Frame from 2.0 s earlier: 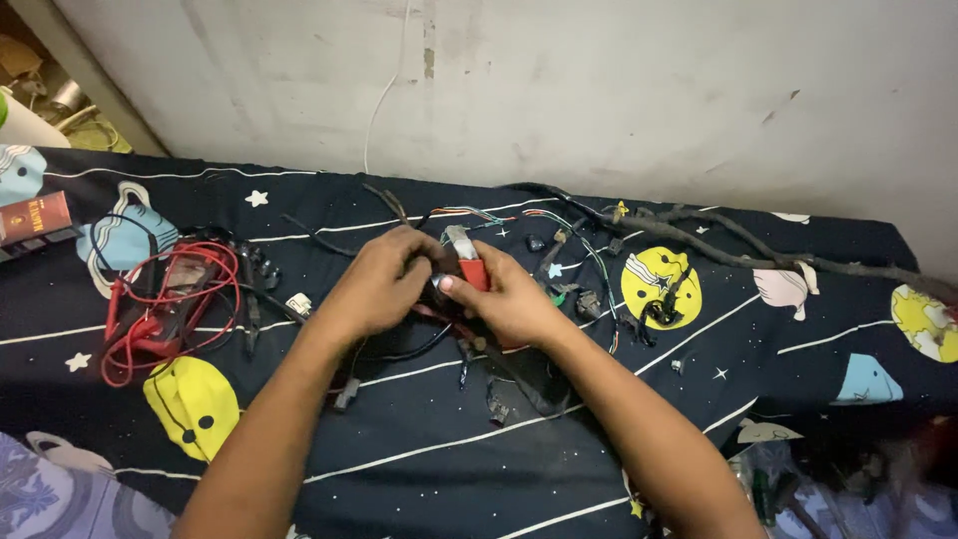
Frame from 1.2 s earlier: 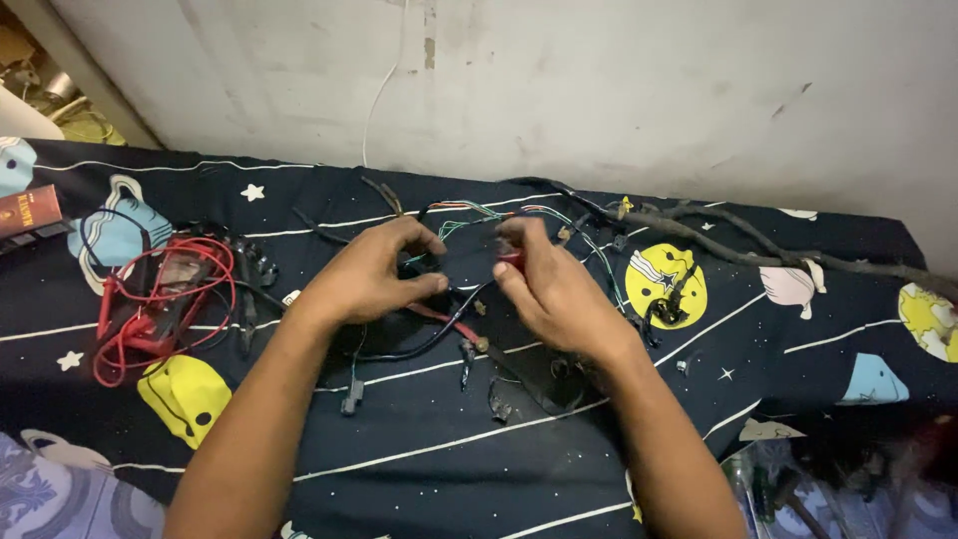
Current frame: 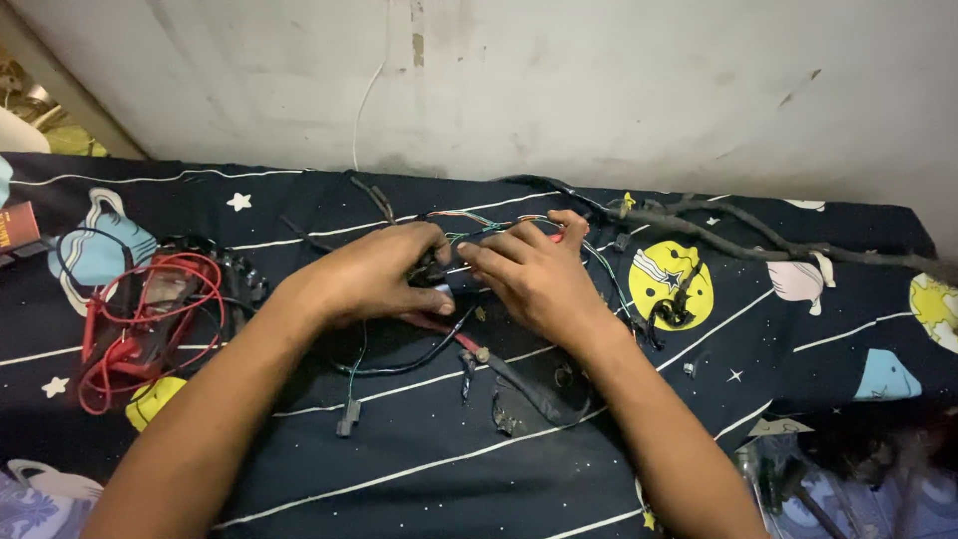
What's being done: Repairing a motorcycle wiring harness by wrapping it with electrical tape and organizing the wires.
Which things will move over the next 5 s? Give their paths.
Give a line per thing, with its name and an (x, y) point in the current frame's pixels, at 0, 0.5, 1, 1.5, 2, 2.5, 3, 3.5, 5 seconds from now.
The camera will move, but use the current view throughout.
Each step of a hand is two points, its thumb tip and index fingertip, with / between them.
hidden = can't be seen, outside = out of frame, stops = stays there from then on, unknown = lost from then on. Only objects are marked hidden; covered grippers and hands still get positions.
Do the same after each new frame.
red utility knife: (557, 237) (558, 238) (554, 239) (557, 236) (562, 236) (555, 235) (497, 266) (496, 265) (472, 270)

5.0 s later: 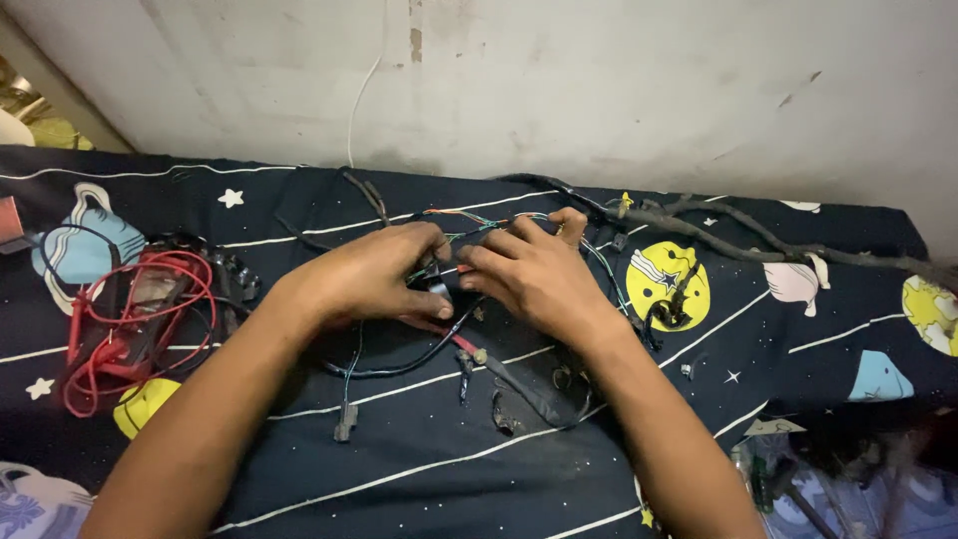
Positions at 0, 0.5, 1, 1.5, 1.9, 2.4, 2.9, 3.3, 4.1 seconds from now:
red utility knife: (470, 269) (489, 261) (473, 270) (480, 271) (495, 266) (493, 275) (489, 280) (490, 280) (563, 310)
left hand: (448, 321)/(438, 267) (444, 315)/(437, 265) (446, 317)/(441, 264) (452, 320)/(444, 266) (450, 319)/(443, 263) (447, 319)/(441, 266) (441, 306)/(441, 264) (426, 289)/(441, 255) (427, 276)/(431, 264)
right hand: (464, 280)/(472, 263) (485, 274)/(486, 254) (474, 279)/(471, 259) (479, 284)/(479, 261) (493, 275)/(500, 258) (482, 290)/(487, 264) (482, 295)/(482, 267) (481, 291)/(479, 266) (449, 309)/(454, 307)

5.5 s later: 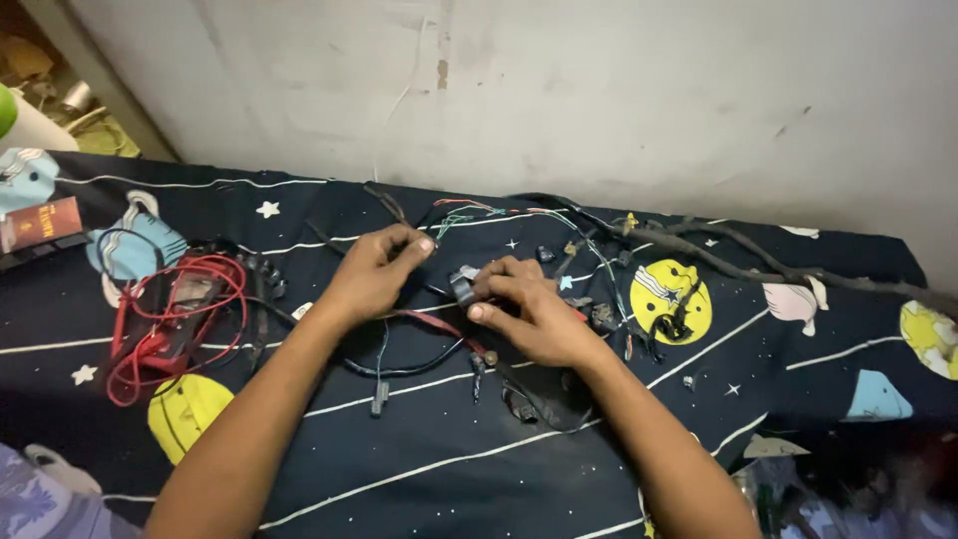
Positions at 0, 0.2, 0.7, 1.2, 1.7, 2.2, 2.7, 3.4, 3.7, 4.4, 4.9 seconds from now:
black electrical tape roll: (463, 287) (459, 298) (448, 307) stops
motorcycle wiring harness: (486, 277) (485, 277) (482, 280) (482, 276) (479, 276) (468, 274) (465, 275) (465, 273) (464, 270) (471, 274) (466, 277)
left hand: (428, 247)/(432, 250) (434, 246)/(437, 251) (431, 252)/(439, 251) (428, 267)/(425, 250) (442, 285)/(448, 273) (437, 278)/(444, 270) (447, 286)/(450, 285) (446, 273)/(449, 278) (446, 270)/(450, 275) (453, 282)/(458, 284) (451, 287)/(454, 284)
right hand: (471, 313)/(471, 307) (468, 326)/(465, 310) (472, 327)/(460, 313) (465, 326)/(458, 306) (479, 273)/(464, 232) (477, 277)/(477, 264) (473, 274)/(481, 283) (472, 273)/(483, 264) (468, 269)/(483, 263) (477, 262)/(499, 267) (471, 295)/(474, 275)

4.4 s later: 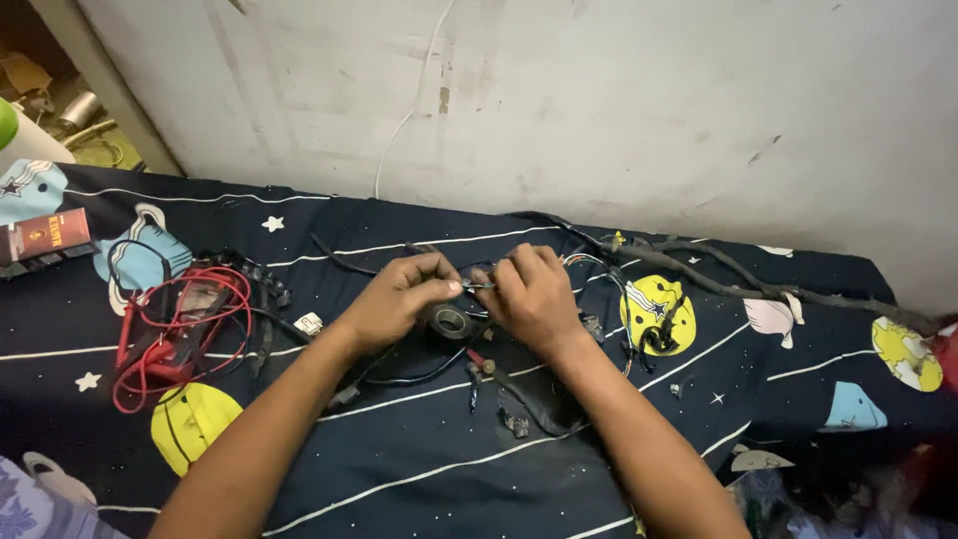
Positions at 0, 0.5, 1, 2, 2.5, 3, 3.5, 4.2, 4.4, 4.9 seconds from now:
motorcycle wiring harness: (474, 286) (471, 288) (474, 274) (479, 275) (477, 309) (479, 312) (483, 313) (511, 297) (530, 308) (570, 346)
left hand: (459, 293)/(462, 295) (457, 297)/(459, 294) (462, 289)/(468, 263) (458, 292)/(469, 266) (408, 254)/(414, 239) (463, 310)/(467, 297) (472, 330)/(475, 310) (481, 310)/(482, 295) (506, 318)/(507, 300) (545, 346)/(559, 336)
right hand: (480, 274)/(501, 279) (476, 305)/(478, 286) (487, 280)/(479, 264) (489, 285)/(482, 264) (509, 316)/(501, 304) (495, 342)/(490, 329) (491, 320)/(490, 305) (536, 306)/(536, 288) (559, 326)/(556, 306) (597, 385)/(599, 368)

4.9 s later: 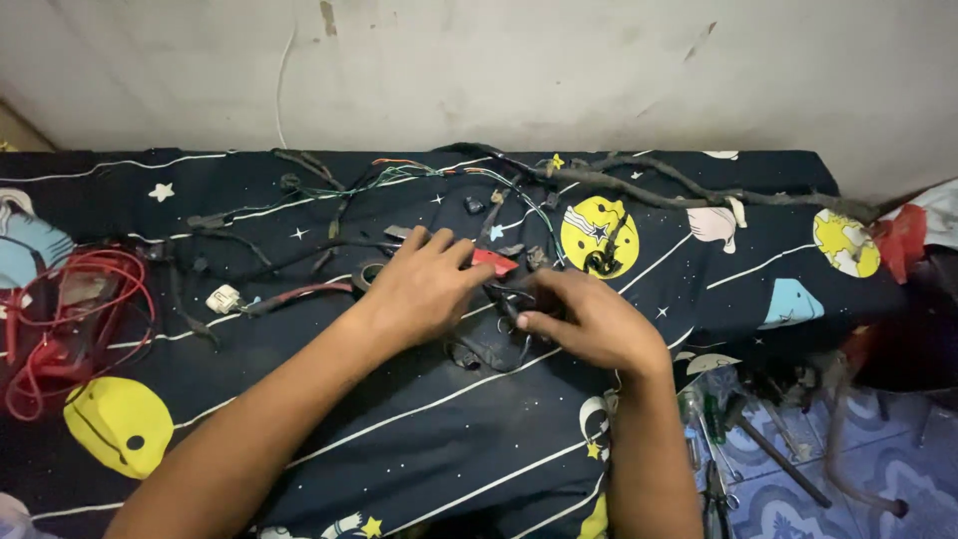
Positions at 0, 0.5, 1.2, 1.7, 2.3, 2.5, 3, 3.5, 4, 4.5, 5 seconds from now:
motorcycle wiring harness: (494, 284) (476, 252) (395, 221) (369, 240) (362, 234) (372, 230) (398, 257) (392, 235) (366, 222) (386, 223) (421, 226)
left hand: (471, 288)/(485, 275) (431, 236)/(442, 223) (397, 248)/(377, 209) (339, 237)/(346, 226) (345, 230)/(353, 214) (348, 227)/(351, 207) (380, 260)/(377, 244) (370, 238)/(372, 221) (351, 211)/(346, 190) (357, 233)/(362, 186) (379, 251)/(399, 199)
right hand: (520, 321)/(524, 303) (496, 292)/(494, 249) (409, 230)/(392, 200) (377, 287)/(369, 242) (342, 305)/(343, 237) (385, 268)/(366, 229) (409, 267)/(401, 245) (414, 238)/(403, 217) (353, 326)/(352, 265) (425, 250)/(414, 227) (456, 209)/(460, 195)

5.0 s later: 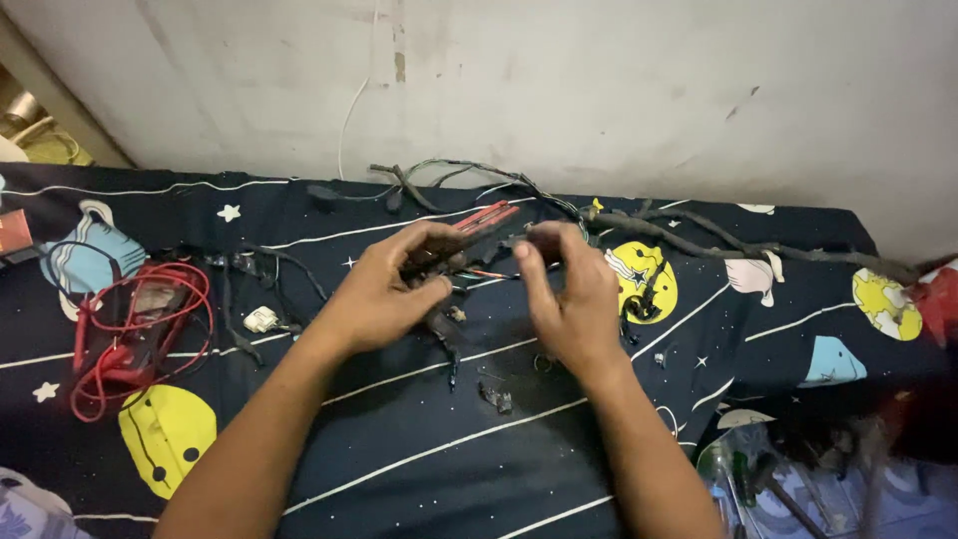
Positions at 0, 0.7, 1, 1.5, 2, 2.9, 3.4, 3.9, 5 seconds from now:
motorcycle wiring harness: (485, 262) (483, 257) (501, 251) (502, 248) (486, 255) (492, 268) (470, 278) (474, 277) (477, 285)
left hand: (442, 282)/(465, 234) (430, 286)/(445, 225) (417, 283)/(435, 212) (430, 278)/(394, 167) (443, 283)/(457, 234) (452, 313)/(471, 293) (451, 302)/(465, 273) (465, 279)/(463, 276) (464, 284)/(472, 283)
right hand: (521, 248)/(526, 235) (543, 234)/(548, 209) (581, 214)/(610, 192) (552, 220)/(567, 213) (519, 250)/(511, 232) (573, 249)/(581, 252) (490, 285)/(471, 263) (488, 281)/(476, 278) (484, 289)/(497, 296)

